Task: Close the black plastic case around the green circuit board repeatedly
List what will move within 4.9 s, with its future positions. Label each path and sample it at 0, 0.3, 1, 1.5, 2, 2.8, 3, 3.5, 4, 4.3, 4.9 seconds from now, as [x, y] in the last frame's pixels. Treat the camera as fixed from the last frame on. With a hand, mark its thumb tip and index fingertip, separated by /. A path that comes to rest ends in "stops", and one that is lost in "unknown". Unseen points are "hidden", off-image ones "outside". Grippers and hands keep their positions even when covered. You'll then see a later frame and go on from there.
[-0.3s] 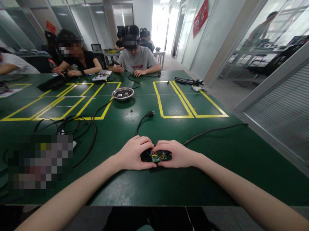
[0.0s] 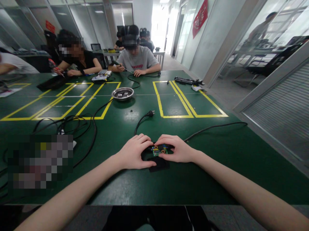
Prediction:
green circuit board with power cable: [160, 151] [158, 149] [158, 148] [156, 144] [156, 146] [156, 144] [155, 143] stops
black plastic case lid: [150, 150] [149, 145] [153, 138] [154, 135] stops
black plastic case base: [159, 166] [159, 166] [159, 166] [158, 155] [158, 156] [158, 158] [158, 157] [158, 157] [161, 156] [159, 155] [158, 154]
left hand: [156, 166]/[154, 149] [155, 164]/[155, 143] [149, 150]/[150, 149] [148, 145]/[149, 143] [149, 147]/[149, 143] [149, 147]/[149, 142] [149, 146]/[149, 141] stops
right hand: [160, 155]/[154, 149] [159, 154]/[154, 147] [159, 154]/[156, 144] [157, 149]/[155, 142] [159, 153]/[156, 140] [158, 155]/[155, 139] [157, 154]/[155, 139] [157, 153]/[156, 139] [161, 153]/[156, 136] [158, 151]/[155, 138] [168, 141]/[165, 137]

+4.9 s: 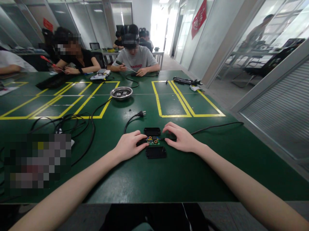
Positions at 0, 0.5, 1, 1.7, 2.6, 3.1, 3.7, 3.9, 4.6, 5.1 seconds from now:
green circuit board with power cable: [153, 141] [155, 141] [158, 152] [154, 144] [155, 144] [155, 144] [156, 146] stops
black plastic case lid: [152, 131] [152, 131] [152, 131] [152, 131] [152, 131] [152, 131] [152, 133] [153, 135] stops
black plastic case base: [156, 153] [156, 153] [156, 153] [154, 147] [154, 147] [154, 147] [156, 149] stops
left hand: [147, 144]/[146, 139] [140, 141]/[143, 140] [141, 152]/[143, 153] [140, 144]/[141, 144] [141, 144]/[140, 147] [141, 144]/[140, 148] [148, 152]/[149, 136] [148, 151]/[150, 138] [147, 151]/[153, 133] [147, 151]/[153, 134]
right hand: [166, 140]/[163, 136] [170, 140]/[171, 141] [172, 148]/[174, 149] [169, 144]/[171, 145] [162, 142]/[165, 145] [161, 142]/[166, 145] [162, 138]/[156, 136] [162, 139]/[159, 139] [161, 139]/[157, 133] [162, 139]/[156, 134]

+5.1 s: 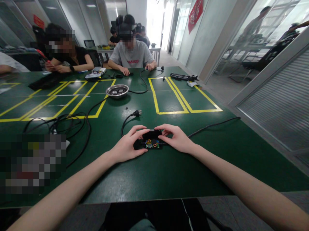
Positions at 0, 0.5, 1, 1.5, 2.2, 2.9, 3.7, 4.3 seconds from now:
black plastic case lid: [152, 134] [152, 135] [152, 139] [153, 141] [152, 141] [153, 143] [151, 141] [152, 140]
left hand: [145, 149]/[150, 131] [145, 149]/[151, 133] [146, 150]/[148, 137] [146, 150]/[145, 142] [148, 149]/[148, 140] [150, 149]/[149, 142] [151, 144]/[147, 142] [152, 147]/[148, 140]
right hand: [159, 137]/[153, 131] [159, 137]/[154, 132] [159, 142]/[156, 139] [161, 149]/[160, 145] [159, 144]/[150, 139] [153, 151]/[150, 141] [155, 150]/[150, 139] [154, 148]/[152, 138]

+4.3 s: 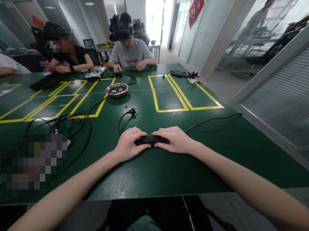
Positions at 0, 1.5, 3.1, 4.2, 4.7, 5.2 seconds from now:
green circuit board with power cable: hidden hidden hidden [206, 107] [207, 106] [189, 120]
black plastic case lid: [152, 138] [150, 137] [209, 104] hidden hidden hidden
black plastic case base: [152, 142] [151, 143] [209, 106] [204, 110] [203, 107] [187, 123]
left hand: [152, 145]/[147, 139] [151, 143]/[151, 135] [148, 145]/[152, 141] [148, 146]/[151, 143] stops
right hand: [154, 146]/[151, 137] [155, 145]/[146, 137] [203, 107]/[210, 102] [211, 106]/[216, 103] [202, 109]/[207, 105] unknown

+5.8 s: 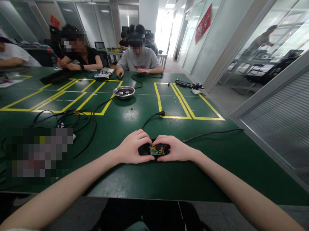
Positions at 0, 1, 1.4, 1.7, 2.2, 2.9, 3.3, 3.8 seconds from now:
green circuit board with power cable: [157, 151] [156, 147] [154, 146] [153, 145] [153, 144] [152, 143] stops
black plastic case lid: [147, 148] [153, 136] [152, 134] [152, 134] [154, 134] [154, 133] stops
black plastic case base: [157, 158] [157, 158] [157, 158] [156, 156] [155, 156] [155, 154] [155, 152] [153, 151]
left hand: [154, 159]/[152, 146] [148, 154]/[153, 143] [148, 153]/[152, 139] [147, 151]/[154, 139] [147, 152]/[156, 137] [146, 150]/[155, 137] [146, 148]/[155, 136] [149, 148]/[155, 135]
right hand: [158, 159]/[152, 146] [164, 147]/[156, 141] [163, 146]/[166, 147] [163, 146]/[166, 147] [162, 145]/[166, 146] [162, 143]/[165, 145] stops

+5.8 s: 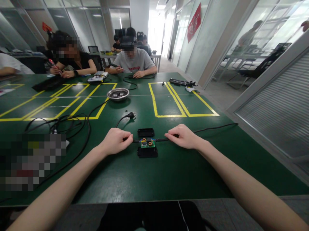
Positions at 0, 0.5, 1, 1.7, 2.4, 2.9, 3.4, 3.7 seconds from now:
green circuit board with power cable: [147, 143] [147, 152] [147, 151] [148, 151] [148, 150] [147, 151] [147, 146] [147, 146]
left hand: [132, 136]/[121, 145] [131, 143]/[121, 149] [133, 146]/[127, 150] [135, 148]/[136, 151] [134, 147]/[136, 150] [136, 142]/[137, 143] [140, 141]/[141, 136] [142, 152]/[142, 142]
right hand: [164, 135]/[177, 140] [163, 141]/[176, 144] [164, 143]/[174, 146] [154, 145]/[160, 150] [152, 144]/[155, 147] [151, 141]/[155, 146] [154, 135]/[149, 132] [155, 138]/[151, 138]

